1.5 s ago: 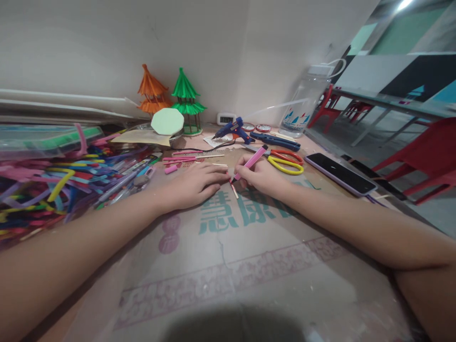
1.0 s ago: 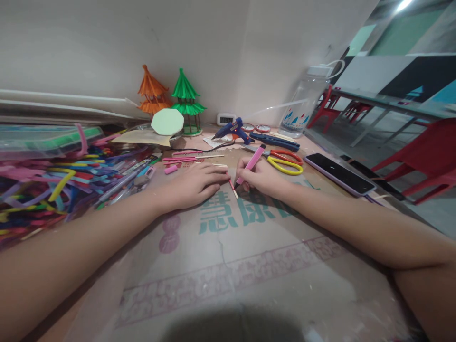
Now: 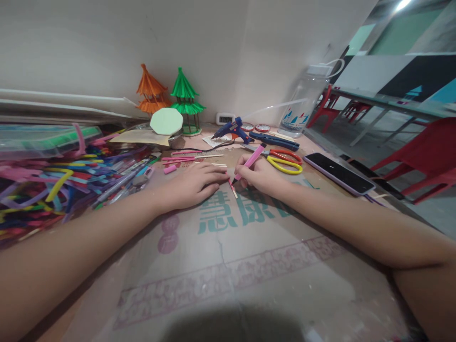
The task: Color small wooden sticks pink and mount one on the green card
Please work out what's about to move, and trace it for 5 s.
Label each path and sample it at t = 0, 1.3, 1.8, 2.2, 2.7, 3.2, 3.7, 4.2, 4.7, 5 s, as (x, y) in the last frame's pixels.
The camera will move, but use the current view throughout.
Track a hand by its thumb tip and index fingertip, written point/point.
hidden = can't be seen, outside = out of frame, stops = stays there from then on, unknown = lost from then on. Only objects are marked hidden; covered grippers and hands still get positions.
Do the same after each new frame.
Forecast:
pink marker: (249, 162) (249, 169) (249, 169) (249, 168) (249, 167) (251, 164) (256, 156) (257, 154) (252, 163) (252, 164)
left hand: (220, 185)/(229, 180) (220, 186)/(229, 180) (220, 186)/(229, 180) (220, 186)/(229, 180) (220, 186)/(230, 179) (220, 185)/(230, 180) (236, 201)/(233, 179) (227, 196)/(227, 176) (221, 184)/(227, 181) (221, 184)/(227, 180)
right hand: (235, 171)/(238, 174) (236, 180)/(242, 183) (237, 182)/(242, 184) (236, 179)/(241, 180) (234, 175)/(240, 178) (236, 172)/(241, 175) (240, 157)/(246, 164) (240, 154)/(244, 164) (234, 169)/(237, 172) (234, 172)/(240, 176)

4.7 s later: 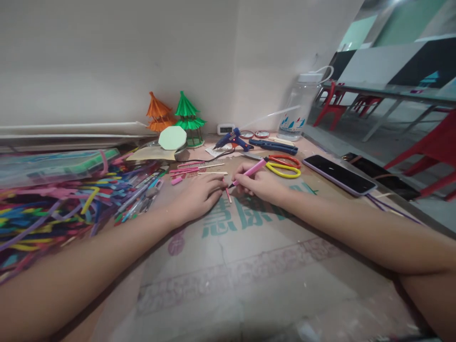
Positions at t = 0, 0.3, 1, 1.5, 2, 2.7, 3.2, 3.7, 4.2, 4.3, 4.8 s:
right hand: (233, 178)/(235, 181) (233, 180)/(238, 184) (233, 193)/(238, 195) (231, 185)/(236, 188) (230, 186)/(235, 190) (230, 190)/(236, 193) (228, 184)/(234, 187) (228, 190)/(235, 193) (228, 188)/(234, 192) (228, 186)/(233, 190) (228, 184)/(233, 187)

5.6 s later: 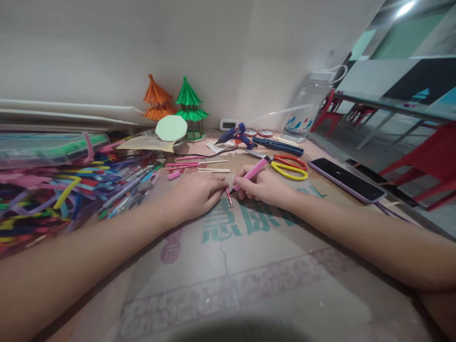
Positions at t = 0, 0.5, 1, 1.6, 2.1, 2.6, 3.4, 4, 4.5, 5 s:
left hand: (221, 192)/(231, 191) (223, 192)/(233, 191) (222, 192)/(231, 191) (222, 192)/(229, 193) (222, 192)/(231, 193) (222, 192)/(230, 194) (222, 189)/(220, 188) stops
right hand: (231, 182)/(237, 186) (231, 185)/(238, 189) (233, 183)/(239, 187) (230, 189)/(237, 192) (231, 190)/(239, 193) (233, 191)/(241, 194) (234, 180)/(239, 184) (231, 188)/(236, 191) stops

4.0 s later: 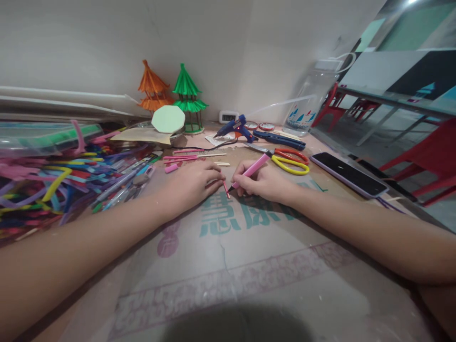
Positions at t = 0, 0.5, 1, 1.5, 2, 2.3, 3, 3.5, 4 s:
pink marker: (252, 169) (250, 173) (251, 171) (251, 172) (251, 171) (251, 171) (249, 170) (249, 168) (260, 158)
left hand: (223, 182)/(224, 181) (223, 181)/(223, 181) (223, 180)/(222, 183) (223, 181)/(222, 183) (222, 181)/(224, 183) (223, 180)/(223, 183) (221, 182)/(224, 182) (221, 182)/(226, 181) (212, 178)/(211, 180)
right hand: (231, 181)/(235, 185) (231, 186)/(239, 188) (231, 182)/(237, 185) (230, 183)/(237, 187) (231, 184)/(239, 187) (232, 183)/(238, 186) (230, 178)/(235, 184) (229, 175)/(234, 180) (240, 159)/(244, 167)

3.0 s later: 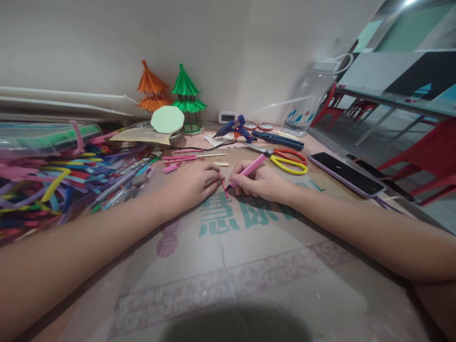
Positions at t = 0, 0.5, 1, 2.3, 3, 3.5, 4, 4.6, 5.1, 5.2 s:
pink marker: (248, 170) (248, 168) (259, 158) (260, 155) (254, 163) stops
left hand: (220, 182)/(223, 182) (220, 182)/(225, 181) (211, 178)/(210, 180) (215, 181)/(218, 184) (222, 191)/(229, 189) (223, 193)/(230, 191) (224, 196)/(228, 192) stops
right hand: (228, 178)/(234, 184) (228, 175)/(233, 180) (239, 159)/(243, 167) (241, 154)/(241, 162) (235, 162)/(235, 165) stops

